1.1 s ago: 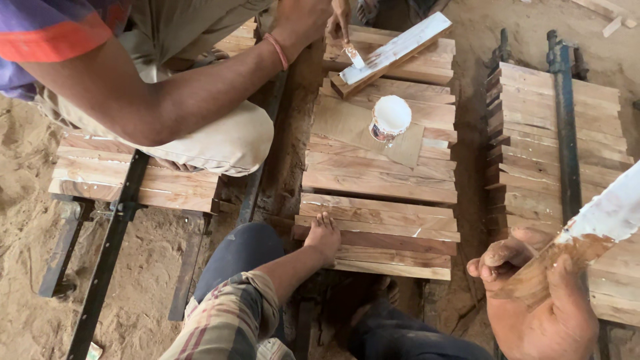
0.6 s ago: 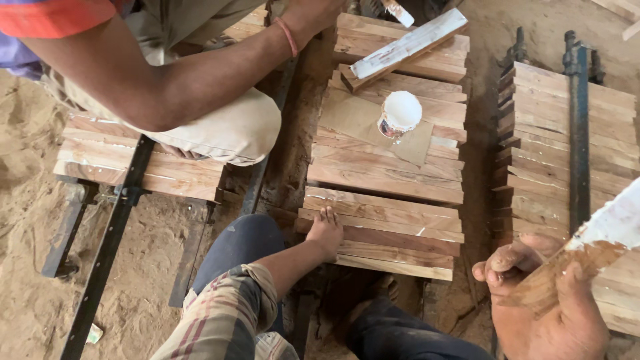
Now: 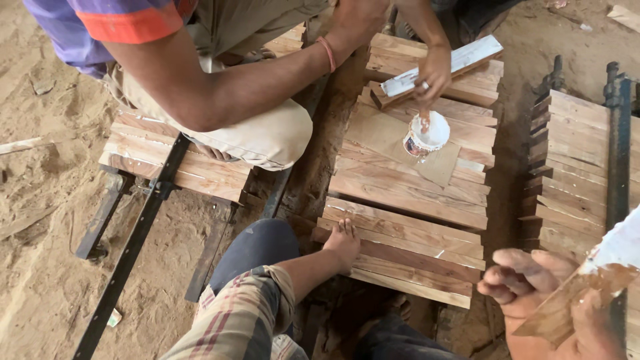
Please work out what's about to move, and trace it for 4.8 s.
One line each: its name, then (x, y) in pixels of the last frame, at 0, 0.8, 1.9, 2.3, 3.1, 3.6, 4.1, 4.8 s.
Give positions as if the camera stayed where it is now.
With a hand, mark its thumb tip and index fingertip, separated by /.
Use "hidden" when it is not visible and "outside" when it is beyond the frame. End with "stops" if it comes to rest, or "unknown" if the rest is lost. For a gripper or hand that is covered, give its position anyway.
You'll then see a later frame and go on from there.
flat wooden glue spreader with white-coated end: (596, 268) (593, 290) (585, 269) (581, 270) (553, 261) (567, 239) (549, 223) (564, 256)
left hand: (348, 271)/(353, 226) (348, 272)/(352, 226) (346, 272)/(351, 226) (347, 270)/(352, 227) (349, 264)/(352, 225) (349, 264)/(354, 225) (353, 258)/(354, 223) (357, 258)/(353, 223)
right hand: (588, 292)/(545, 257) (566, 312)/(525, 291) (562, 291)/(519, 257) (558, 293)/(517, 259) (547, 273)/(504, 243) (535, 240)/(496, 248) (537, 242)/(491, 211) (558, 279)/(535, 212)

